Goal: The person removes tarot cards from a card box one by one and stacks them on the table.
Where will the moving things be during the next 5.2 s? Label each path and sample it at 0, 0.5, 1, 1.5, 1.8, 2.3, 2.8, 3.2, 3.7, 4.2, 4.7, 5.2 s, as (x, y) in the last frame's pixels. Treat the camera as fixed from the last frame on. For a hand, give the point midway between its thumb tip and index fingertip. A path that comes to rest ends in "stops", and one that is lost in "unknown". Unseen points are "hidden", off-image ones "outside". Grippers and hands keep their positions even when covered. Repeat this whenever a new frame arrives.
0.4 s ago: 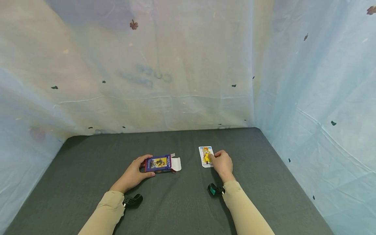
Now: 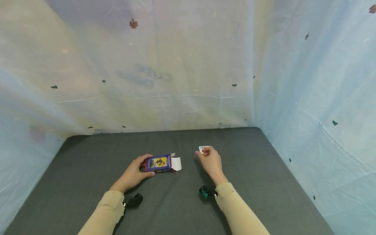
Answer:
right hand: (197, 153) (180, 156) (172, 161) (170, 163) (170, 163) (171, 163) (170, 162) (171, 161) (174, 158) (178, 155) (181, 156) (179, 158)

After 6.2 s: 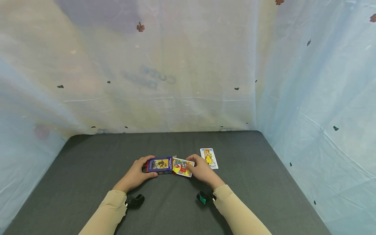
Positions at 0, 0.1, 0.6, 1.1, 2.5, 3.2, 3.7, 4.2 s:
yellow tarot card with red figure: (183, 167) (183, 168) (184, 169) (190, 160) (212, 154) (210, 155) stops
right hand: (183, 164) (183, 164) (183, 165) (193, 160) (215, 154) stops

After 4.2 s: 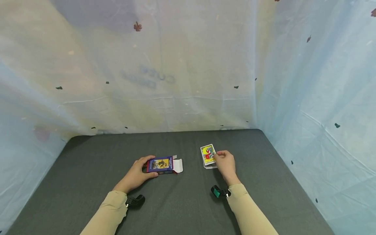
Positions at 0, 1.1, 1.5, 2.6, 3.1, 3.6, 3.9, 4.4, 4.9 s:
right hand: (214, 155) (213, 159) (213, 159) (212, 158) (211, 155) (184, 157) (174, 160) (170, 163) (171, 164)

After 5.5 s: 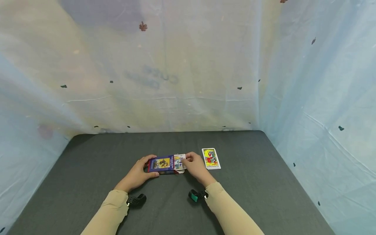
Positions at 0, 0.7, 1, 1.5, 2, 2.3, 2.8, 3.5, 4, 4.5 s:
white and gray tarot card: (179, 162) (183, 165) (184, 166) (184, 167) (185, 169) (188, 163) (204, 155) (212, 154) stops
right hand: (180, 160) (185, 160) (184, 163) (184, 164) (184, 166) (191, 163) (207, 155) (215, 156) (215, 157) (215, 159)

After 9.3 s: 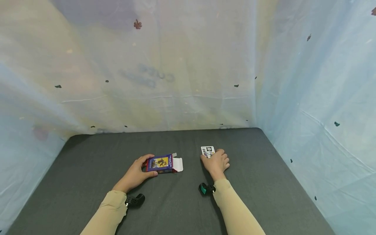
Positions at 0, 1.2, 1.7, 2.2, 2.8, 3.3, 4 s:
right hand: (208, 154) (186, 152) (175, 159) (172, 162) (172, 163) (174, 161) (184, 159)

